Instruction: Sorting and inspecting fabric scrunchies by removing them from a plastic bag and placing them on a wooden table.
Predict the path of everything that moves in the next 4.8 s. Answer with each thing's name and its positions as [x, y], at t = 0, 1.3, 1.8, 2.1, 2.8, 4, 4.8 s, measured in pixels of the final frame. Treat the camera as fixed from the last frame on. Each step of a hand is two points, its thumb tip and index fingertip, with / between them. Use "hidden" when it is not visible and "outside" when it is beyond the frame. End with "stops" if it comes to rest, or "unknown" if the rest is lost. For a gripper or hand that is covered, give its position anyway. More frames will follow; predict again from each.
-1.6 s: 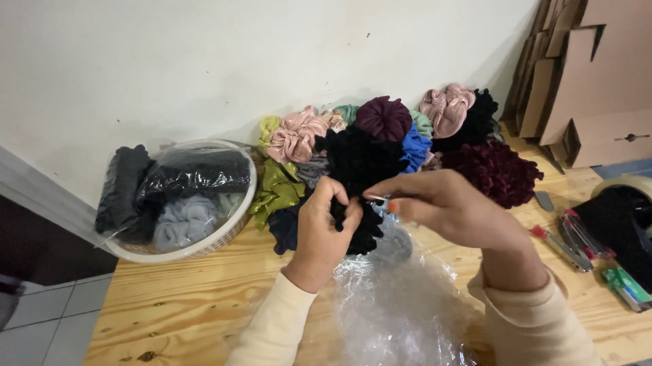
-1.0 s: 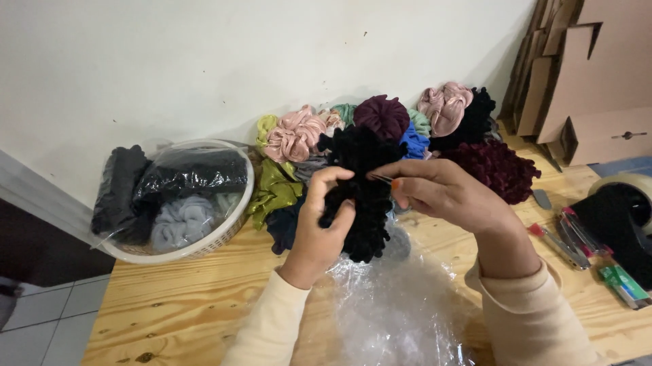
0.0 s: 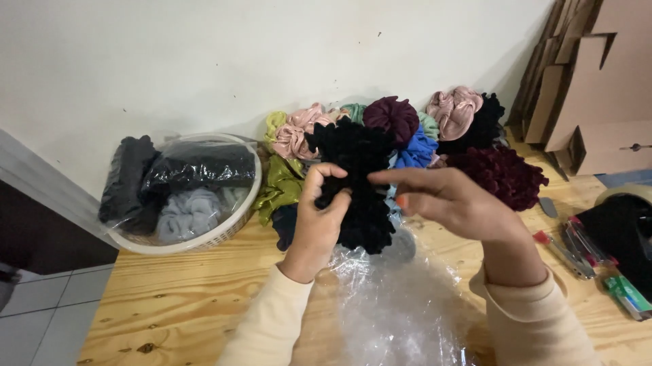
small metal thread snips: [393, 198] [393, 196] [392, 208] [387, 193] [389, 187] [392, 181] [390, 198]
left hand: [347, 190]/[342, 178] [353, 190]/[339, 180] [352, 186]/[337, 182] [355, 203]/[347, 186] [358, 197]/[347, 183] [370, 200]/[358, 182] [358, 191]/[327, 165]
right hand: [403, 202]/[376, 179] [403, 203]/[379, 172] [403, 214]/[367, 193] [399, 200]/[376, 178] [398, 194]/[376, 175] [393, 194]/[379, 167] [399, 199]/[372, 187]

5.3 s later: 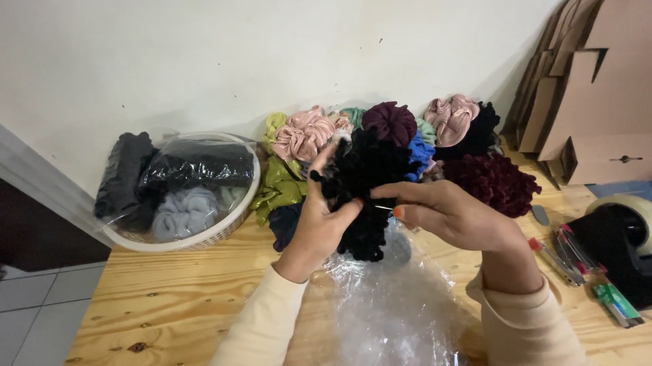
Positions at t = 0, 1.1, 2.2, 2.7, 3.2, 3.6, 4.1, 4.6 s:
small metal thread snips: [389, 208] [397, 187] [396, 197] [386, 218] [386, 202] [383, 201] [396, 196] [395, 199]
left hand: [361, 197]/[332, 141] [360, 195]/[337, 154] [353, 193]/[337, 180] [352, 185]/[333, 181] [370, 205]/[350, 179] [372, 203]/[353, 179] [361, 197]/[345, 175] [360, 197]/[345, 177]
right hand: [405, 211]/[376, 193] [410, 192]/[388, 180] [411, 202]/[385, 189] [399, 218]/[371, 195] [404, 207]/[380, 185] [393, 207]/[374, 198] [411, 202]/[385, 179] [408, 208]/[379, 174]

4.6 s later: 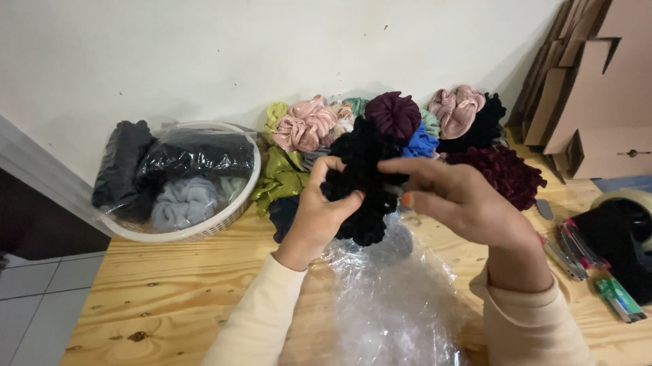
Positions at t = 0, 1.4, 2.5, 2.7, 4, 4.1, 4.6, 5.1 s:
black velvet scrunchies: [364, 180] [367, 181] [363, 161] [364, 176] stops
small metal thread snips: [398, 191] [403, 182] [395, 183] [399, 191] [390, 213] [397, 197] [382, 195] [398, 183]
left hand: [362, 189]/[347, 168] [358, 191]/[361, 166] [349, 188]/[361, 186] [310, 153]/[337, 140] [359, 184]/[343, 172] [356, 189]/[343, 172] [362, 196]/[349, 174] [357, 197]/[344, 168]
right hand: [412, 200]/[383, 165] [419, 184]/[392, 177] [410, 190]/[387, 169] [407, 193]/[385, 169] [396, 220]/[368, 200] [406, 202]/[380, 184] [392, 202]/[372, 185] [413, 191]/[389, 175]

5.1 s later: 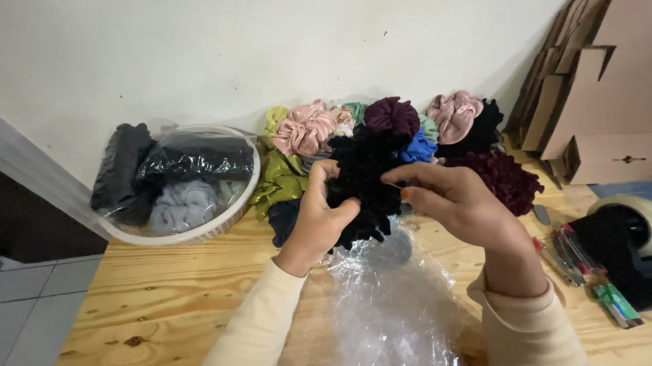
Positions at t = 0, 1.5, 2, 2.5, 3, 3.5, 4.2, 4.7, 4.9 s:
small metal thread snips: [397, 187] [403, 186] [390, 193] [403, 182] [397, 185] [386, 228] [397, 181] [392, 200] [379, 220]
left hand: [357, 201]/[344, 172] [354, 197]/[348, 168] [358, 207]/[362, 200] [356, 205]/[358, 196] [351, 183]/[335, 190] [356, 188]/[335, 174] [356, 209]/[358, 193] [345, 196]/[340, 172] [347, 181]/[335, 178]
right hand: [413, 196]/[388, 179] [418, 196]/[394, 175] [409, 202]/[388, 183] [415, 189]/[396, 171] [412, 193]/[391, 176] [396, 224]/[360, 207] [403, 188]/[404, 207] [403, 207]/[378, 180] [392, 223]/[360, 198]

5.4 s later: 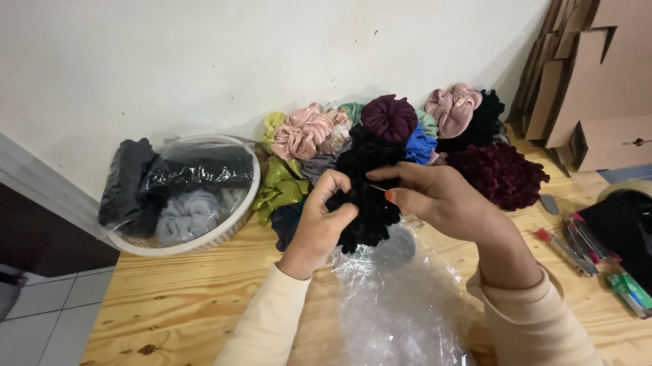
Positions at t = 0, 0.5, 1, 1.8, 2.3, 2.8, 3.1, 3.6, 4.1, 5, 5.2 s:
black velvet scrunchies: [366, 187] [365, 178] [354, 178] [356, 180] [364, 193] [354, 186] [359, 189] [354, 192] [359, 190] [376, 195] [370, 195]
small metal thread snips: [382, 189] [391, 186] [388, 192] [387, 189] [389, 184] [380, 194] [385, 192] [383, 212] [382, 197] [416, 162] [411, 166]
left hand: [354, 207]/[350, 192] [352, 210]/[349, 198] [334, 201]/[328, 184] [343, 206]/[335, 190] [359, 194]/[348, 186] [343, 197]/[342, 175] [345, 198]/[334, 186] [354, 189]/[340, 182] [351, 197]/[339, 184] [365, 217]/[369, 179] [364, 205]/[360, 182]
right hand: [396, 195]/[376, 177] [400, 189]/[377, 179] [398, 199]/[379, 188] [399, 192]/[377, 168] [404, 189]/[377, 171] [395, 200]/[375, 184] [398, 199]/[377, 174] [396, 214]/[371, 193] [395, 203]/[374, 193] [406, 177]/[402, 171] [412, 181]/[409, 169]

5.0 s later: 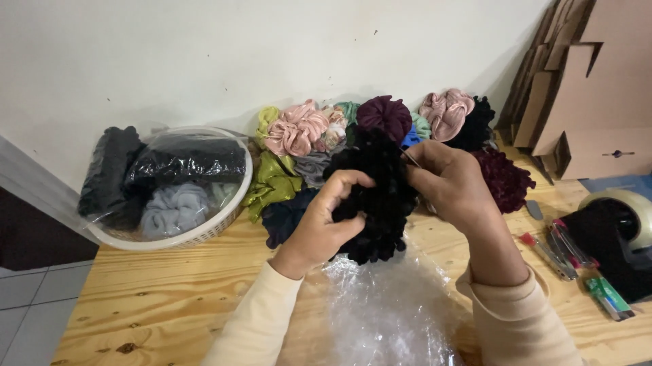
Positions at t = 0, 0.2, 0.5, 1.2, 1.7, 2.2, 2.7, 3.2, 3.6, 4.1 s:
black velvet scrunchies: [372, 193] [367, 193] [363, 190] [374, 200] [368, 195] [360, 182] [361, 184] [355, 182] [365, 192] [366, 189]
small metal thread snips: [413, 162] [408, 165] [406, 184] [427, 169] [423, 180] [404, 194] [406, 201] [389, 200] [394, 200] [400, 191]
left hand: [360, 215]/[367, 176] [360, 203]/[358, 180] [363, 198]/[359, 198] [363, 213]/[353, 193] [380, 204]/[373, 199] [370, 210]/[375, 174] [370, 216]/[375, 178] [374, 218]/[380, 182] [348, 207]/[350, 186] [359, 199]/[339, 166]
right hand: [403, 176]/[398, 170] [408, 180]/[406, 168] [395, 195]/[393, 187] [413, 185]/[410, 186] [404, 193]/[399, 184] [415, 200]/[380, 189] [417, 201]/[381, 193] [400, 200]/[375, 198] [405, 201]/[381, 196] [415, 191]/[383, 180]

